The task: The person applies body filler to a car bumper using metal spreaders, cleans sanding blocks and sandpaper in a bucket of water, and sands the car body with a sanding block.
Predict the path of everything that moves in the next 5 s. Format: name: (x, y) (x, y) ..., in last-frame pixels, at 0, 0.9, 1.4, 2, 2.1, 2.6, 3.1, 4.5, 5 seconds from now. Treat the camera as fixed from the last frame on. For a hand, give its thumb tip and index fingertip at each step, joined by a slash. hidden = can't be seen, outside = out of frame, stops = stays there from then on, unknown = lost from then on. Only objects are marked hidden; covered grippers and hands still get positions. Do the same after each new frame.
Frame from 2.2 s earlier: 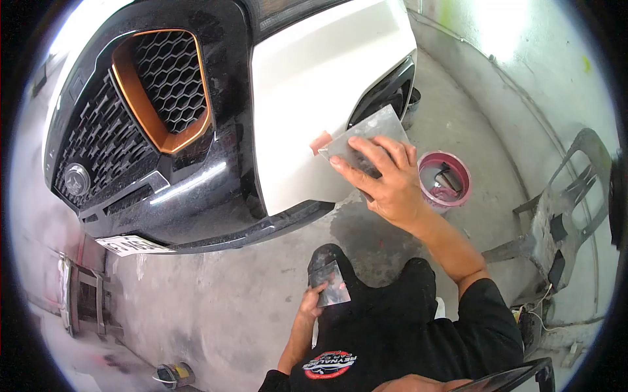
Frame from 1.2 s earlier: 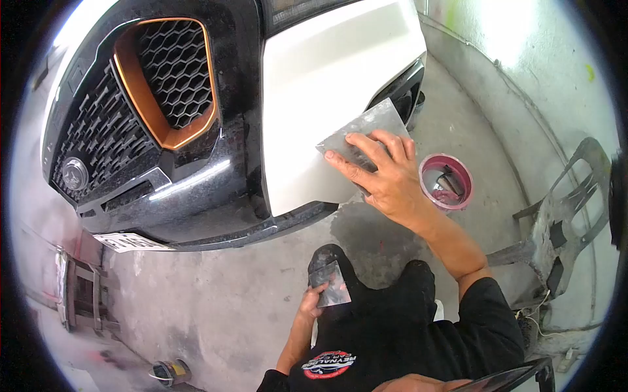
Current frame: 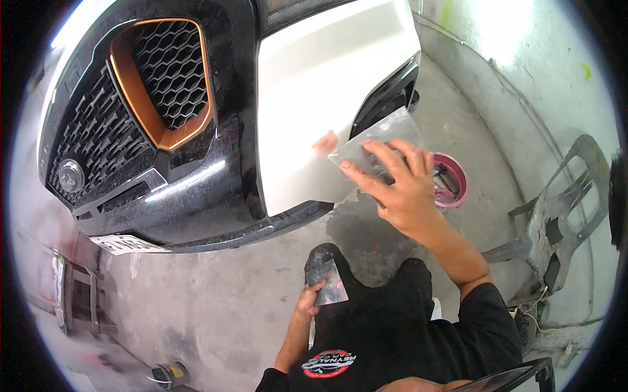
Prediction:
metal spreader: (381, 147) (357, 148) (366, 140) (365, 157) (358, 157) (354, 164) (350, 164) (372, 144) (357, 140)
right hand: (380, 186)/(346, 166) (349, 175)/(324, 162) (365, 176)/(328, 155) (356, 195)/(327, 178) (347, 194)/(320, 179) (347, 193)/(322, 178) (340, 194)/(314, 182) (365, 181)/(338, 158) (351, 169)/(324, 154)

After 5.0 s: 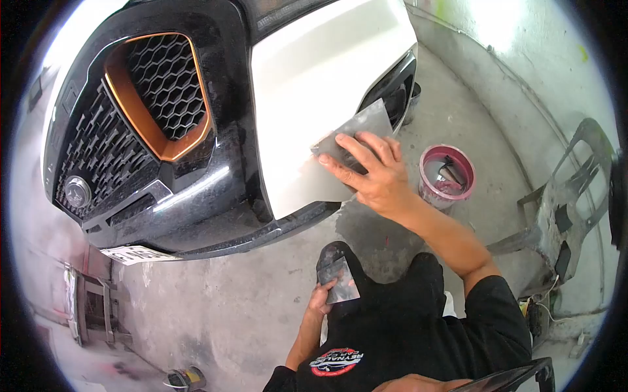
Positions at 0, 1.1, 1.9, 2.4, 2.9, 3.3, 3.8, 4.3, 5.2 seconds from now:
metal spreader: (357, 138) (358, 153) (397, 249) (349, 258) (343, 265) (347, 268) (327, 205) (317, 198) (317, 196)
metal spreader: (339, 281) (340, 281) (347, 264) (311, 269) (271, 280) (274, 282) (335, 282) stops
left hand: (336, 279)/(339, 271) (337, 278)/(340, 270) (345, 260)/(347, 251) (307, 266)/(300, 255) (266, 282)/(261, 272) (271, 284)/(267, 272) (332, 278)/(333, 271) (331, 275)/(334, 268) (335, 276)/(337, 267)
right hand: (354, 168)/(325, 155) (357, 180)/(326, 174) (405, 258)/(395, 240) (359, 273)/(339, 263) (355, 292)/(324, 290) (352, 292)/(327, 289) (326, 223)/(292, 204) (311, 211)/(282, 194) (308, 218)/(289, 204)

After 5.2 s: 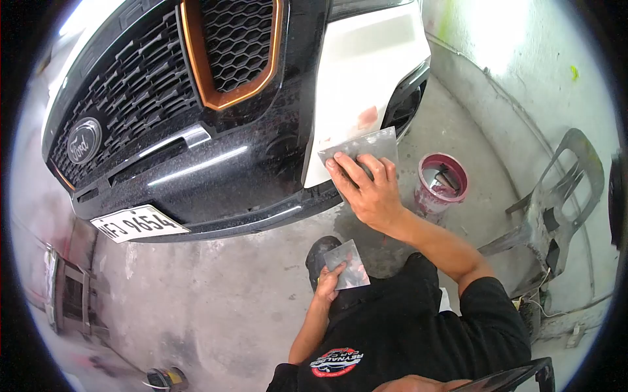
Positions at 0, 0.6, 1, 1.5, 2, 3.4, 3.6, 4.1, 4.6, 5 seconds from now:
metal spreader: (361, 158) (364, 152) (365, 152) (365, 154) (366, 149) (371, 145) (367, 152) (380, 126) (371, 153) (452, 185)
right hand: (348, 180)/(335, 162) (351, 174)/(339, 155) (353, 175)/(338, 155) (348, 179)/(338, 159) (355, 173)/(340, 151) (359, 174)/(341, 151) (355, 177)/(337, 160) (392, 142)/(386, 137) (385, 164)/(381, 156) (454, 194)/(453, 183)

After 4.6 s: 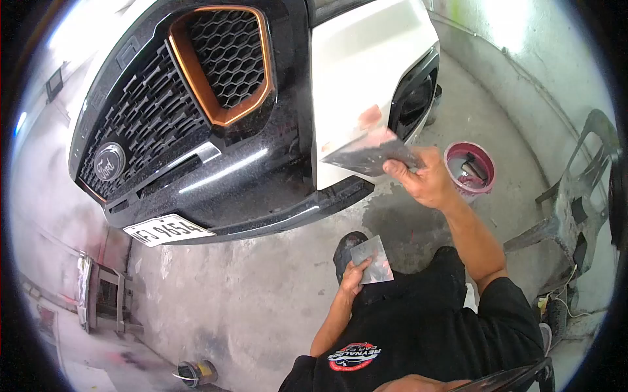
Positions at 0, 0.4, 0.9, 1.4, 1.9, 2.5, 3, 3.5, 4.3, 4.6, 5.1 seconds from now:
metal spreader: (373, 154) (466, 180) (431, 254) (430, 247) (439, 246) (448, 219) (441, 255) (460, 242) (444, 235) (447, 228) (522, 187)
metal spreader: (372, 261) (373, 260) (391, 249) (407, 246) (410, 232) (401, 229) (401, 235) (431, 233) (408, 231) (417, 237) (404, 229)
left hand: (371, 256)/(375, 251) (373, 257)/(376, 250) (393, 244)/(390, 235) (407, 241)/(404, 233) (409, 232)/(402, 227) (397, 232)/(397, 223) (405, 229)/(395, 220) (426, 226)/(421, 216) (402, 237)/(398, 222) (415, 247)/(408, 224) (392, 232)/(392, 217)
right hand: (386, 164)/(384, 156) (469, 189)/(468, 178) (435, 267)/(423, 252) (437, 246)/(437, 234) (445, 249)/(444, 236) (453, 237)/(449, 215) (434, 276)/(423, 260) (460, 264)/(452, 250) (433, 263)/(432, 242) (442, 256)/(440, 236) (515, 199)/(517, 177)

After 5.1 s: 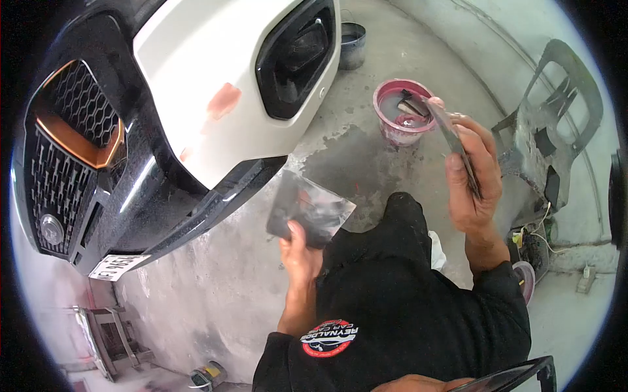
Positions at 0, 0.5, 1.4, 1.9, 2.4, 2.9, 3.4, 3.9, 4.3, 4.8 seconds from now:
metal spreader: (451, 142) (344, 220) (393, 172) (369, 218) (386, 171) (372, 201) (379, 221) (378, 189) (353, 208) (361, 191)
metal spreader: (309, 209) (332, 187) (336, 221) (346, 210) (306, 201) (331, 206) (343, 196) (287, 187) (281, 196) (314, 200)
left hand: (293, 218)/(293, 198) (322, 192)/(342, 186) (324, 210)/(334, 205) (331, 196)/(349, 194) (284, 196)/(290, 185) (332, 202)/(326, 194) (344, 195)/(331, 181) (269, 191)/(272, 176) (264, 210)/(265, 179) (306, 210)/(308, 188)
right hand: (445, 158)/(439, 131) (350, 240)/(338, 236) (397, 136)/(393, 124) (352, 185)/(346, 177) (390, 171)/(387, 158) (372, 204)/(368, 177) (377, 217)/(367, 200) (386, 209)/(377, 189) (350, 237)/(332, 221) (357, 219)/(342, 204)

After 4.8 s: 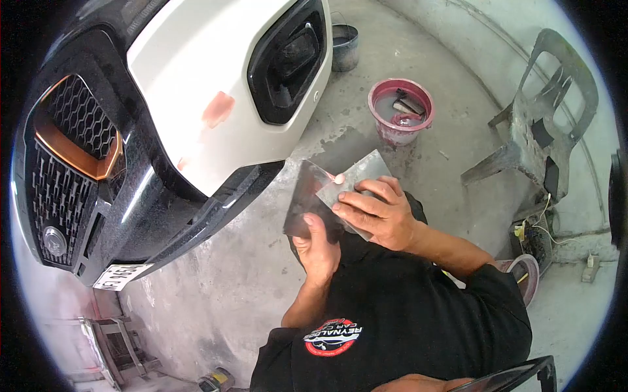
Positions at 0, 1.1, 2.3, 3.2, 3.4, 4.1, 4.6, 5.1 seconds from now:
metal spreader: (357, 192) (342, 226) (392, 190) (380, 134) (377, 169) (371, 183) (353, 219) (373, 148)
metal spreader: (311, 203) (329, 195) (340, 202) (299, 243) (306, 241) (316, 206) (311, 195) (330, 213)
left hand: (304, 213)/(305, 191) (327, 208)/(344, 204) (334, 181)/(327, 171) (290, 242)/(282, 241) (302, 241)/(294, 238) (302, 202)/(302, 195) (299, 203)/(302, 195) (319, 211)/(322, 206)
right hand: (355, 219)/(339, 205) (348, 246)/(332, 244) (391, 178)/(392, 156) (376, 144)/(382, 138) (384, 166)/(389, 160) (392, 197)/(375, 184) (362, 233)/(343, 217) (383, 161)/(375, 140)

